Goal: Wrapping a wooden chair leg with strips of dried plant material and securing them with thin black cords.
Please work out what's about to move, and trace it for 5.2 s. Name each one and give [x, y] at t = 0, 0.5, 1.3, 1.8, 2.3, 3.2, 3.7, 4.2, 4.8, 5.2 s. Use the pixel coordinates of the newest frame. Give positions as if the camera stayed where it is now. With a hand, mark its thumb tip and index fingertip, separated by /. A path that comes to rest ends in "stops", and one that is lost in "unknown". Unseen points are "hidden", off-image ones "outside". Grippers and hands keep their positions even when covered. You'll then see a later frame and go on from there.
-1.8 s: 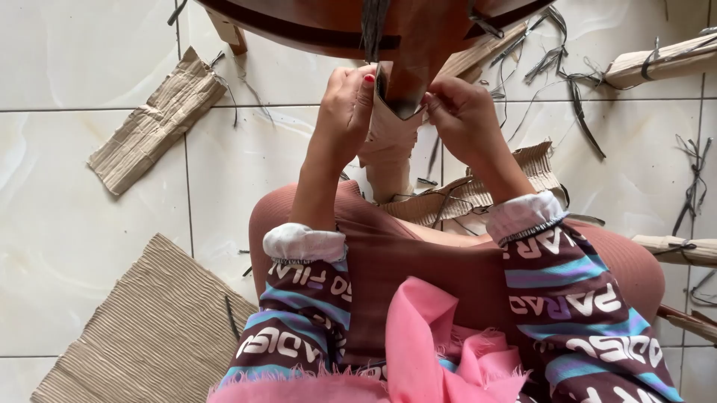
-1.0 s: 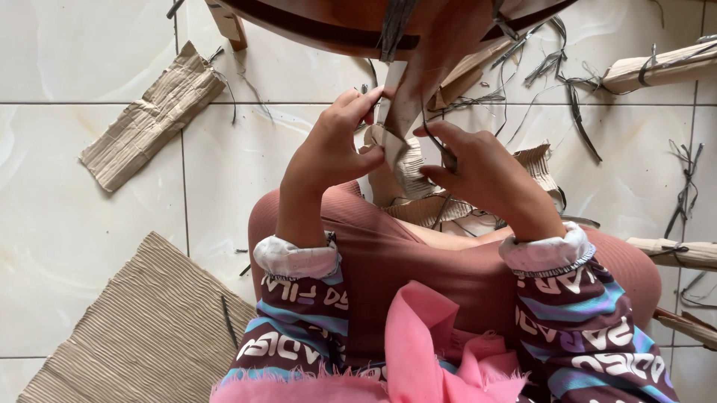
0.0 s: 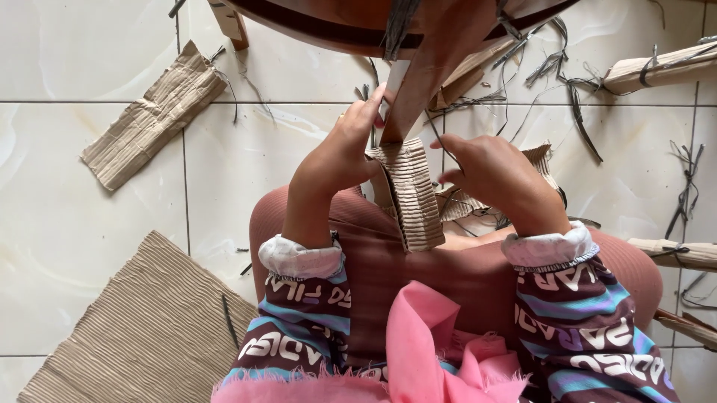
tan corrugated cardboard wrapper: [410, 193] [405, 194] [417, 113] [413, 115] [416, 97] [418, 91] [429, 97] stops
thin black cord: [435, 132] [428, 146] [471, 88] [485, 85] [430, 109] [407, 110] [428, 121] [416, 125] [456, 116] [453, 129]
left hand: [372, 163]/[384, 80] [389, 176]/[376, 74] [409, 106]/[381, 67] [408, 107]/[370, 85] [398, 123]/[416, 118] [444, 163]/[463, 159] [446, 167]/[467, 153] [406, 148]/[414, 120] [428, 124]/[433, 122] [439, 123]/[429, 116]
right hand: [442, 185]/[447, 155] [421, 188]/[415, 183] [474, 99]/[465, 92] [510, 88]/[494, 102] [436, 128]/[426, 125] [437, 144]/[423, 116] [427, 135]/[427, 131] [439, 128]/[434, 137] [447, 138]/[443, 142] [466, 172]/[462, 171]

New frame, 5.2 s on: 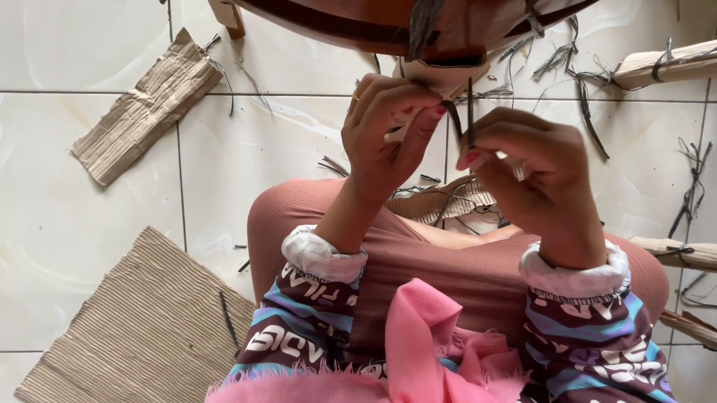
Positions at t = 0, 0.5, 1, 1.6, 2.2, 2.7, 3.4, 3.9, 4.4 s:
thin black cord: [459, 116] [462, 108] [460, 110] [463, 118] [458, 129] [447, 124] [485, 106] [462, 129] [461, 131]
left hand: [444, 109]/[434, 102] [454, 114]/[455, 106] [450, 113]/[453, 103] [449, 128]/[466, 114] [451, 126]/[460, 120] [450, 132]/[450, 123] [461, 142]/[460, 134] [455, 137]/[455, 131] [448, 133]/[446, 131]
right hand: [472, 163]/[468, 162] [457, 170]/[451, 169] [446, 178]/[439, 172] [444, 177]/[443, 171] [467, 131]/[476, 106] [461, 130]/[459, 121] [480, 132]/[473, 111] [481, 146]/[472, 125] [477, 164]/[479, 135]

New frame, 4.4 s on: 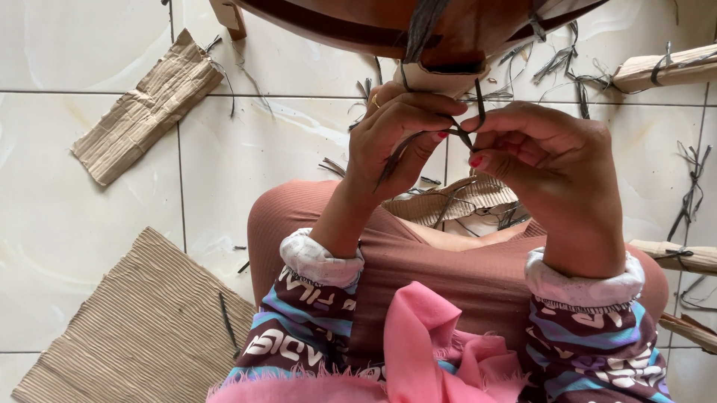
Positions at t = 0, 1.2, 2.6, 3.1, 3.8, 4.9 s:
thin black cord: [462, 132] [455, 130] [444, 135] [444, 136] [443, 137] [423, 96]
left hand: [449, 134]/[447, 131] [450, 139]/[447, 136] [452, 142]/[443, 136] [451, 145]/[440, 139] [411, 133]/[394, 132] [340, 70]/[335, 70]
right hand: [478, 165]/[480, 136] [462, 133]/[469, 126] [457, 142]/[482, 114] [455, 143]/[474, 123] [463, 154]/[455, 144] [469, 139]/[466, 146]

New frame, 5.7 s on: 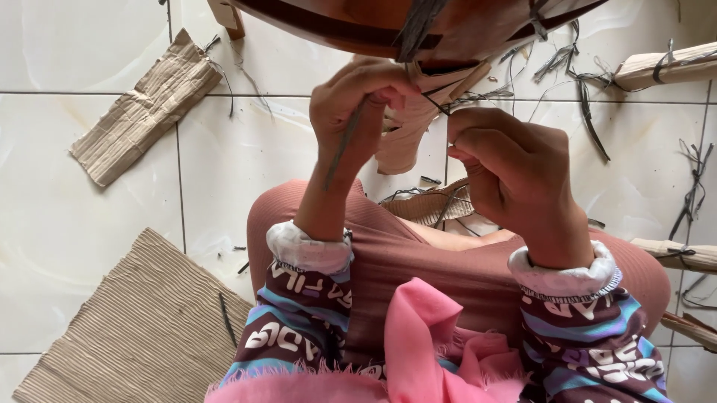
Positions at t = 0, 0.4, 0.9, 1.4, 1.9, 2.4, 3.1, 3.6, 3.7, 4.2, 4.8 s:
thin black cord: [432, 101] [427, 89] [427, 89] [418, 101] [402, 84] [411, 77] [411, 84] [424, 86] [426, 85] [425, 96] [428, 91]
left hand: [405, 83]/[412, 89] [395, 71]/[403, 68] [404, 80]/[390, 72] [418, 109]/[418, 95] [410, 105]/[413, 91] [405, 100]/[384, 62] [412, 97]/[372, 93] [411, 87]/[407, 68] [407, 83]/[409, 74] [411, 92]/[413, 98] [397, 90]/[392, 86]
right hand: [465, 149]/[463, 151] [464, 149]/[465, 160] [446, 163]/[446, 171] [405, 174]/[407, 171] [419, 102]/[423, 96] [424, 103]/[415, 94] [429, 99]/[424, 92] [435, 90]/[428, 98] [425, 93]/[437, 87] [424, 93]/[430, 93] [438, 96]/[444, 93]

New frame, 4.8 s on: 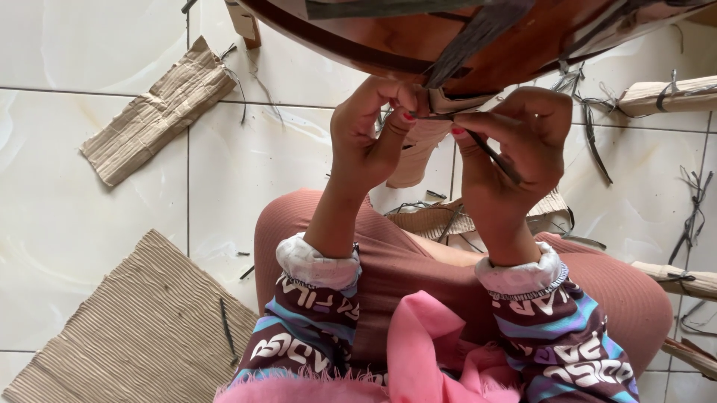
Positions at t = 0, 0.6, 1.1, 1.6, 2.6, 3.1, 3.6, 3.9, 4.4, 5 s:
thin black cord: [444, 118] [452, 123] [450, 127] [448, 130] [440, 130] [437, 131] [437, 131] [442, 130] [445, 123] [449, 128]
left hand: [414, 114]/[411, 112] [440, 133]/[440, 120] [442, 135]/[443, 121] [436, 137]/[442, 121] [430, 158]/[437, 122] [435, 148]/[440, 121] [430, 153]/[438, 125] [434, 141]/[439, 125] [432, 138]/[436, 124] [441, 140]/[441, 125]
right hand: [451, 123]/[459, 121] [455, 126]/[450, 131] [454, 127]/[454, 132] [447, 132]/[460, 125] [440, 134]/[446, 134] [439, 134]/[445, 134] [439, 135]/[445, 135] [447, 128]/[454, 125] [455, 123]/[458, 127] [455, 126]/[468, 126]

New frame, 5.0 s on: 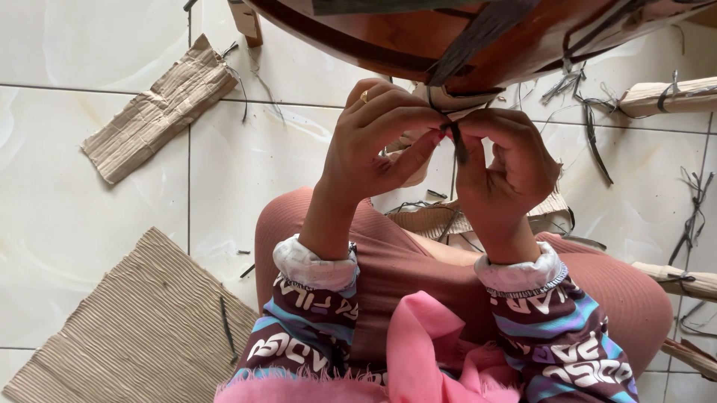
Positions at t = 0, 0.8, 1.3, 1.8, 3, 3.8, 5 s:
thin black cord: [450, 128] [430, 113] [428, 115] [430, 114] [413, 90] [414, 101] [388, 115]
left hand: [442, 140]/[442, 125] [432, 139]/[432, 130] [430, 128]/[425, 128] [421, 114]/[422, 117] [430, 195]/[427, 188] [424, 109]/[415, 97] [476, 210]/[486, 195]
right hand: [456, 126]/[470, 126] [442, 125]/[440, 119] [443, 123]/[434, 134] [444, 124]/[437, 133] [536, 219]/[538, 205] [462, 161]/[467, 141] [555, 175]/[552, 155]

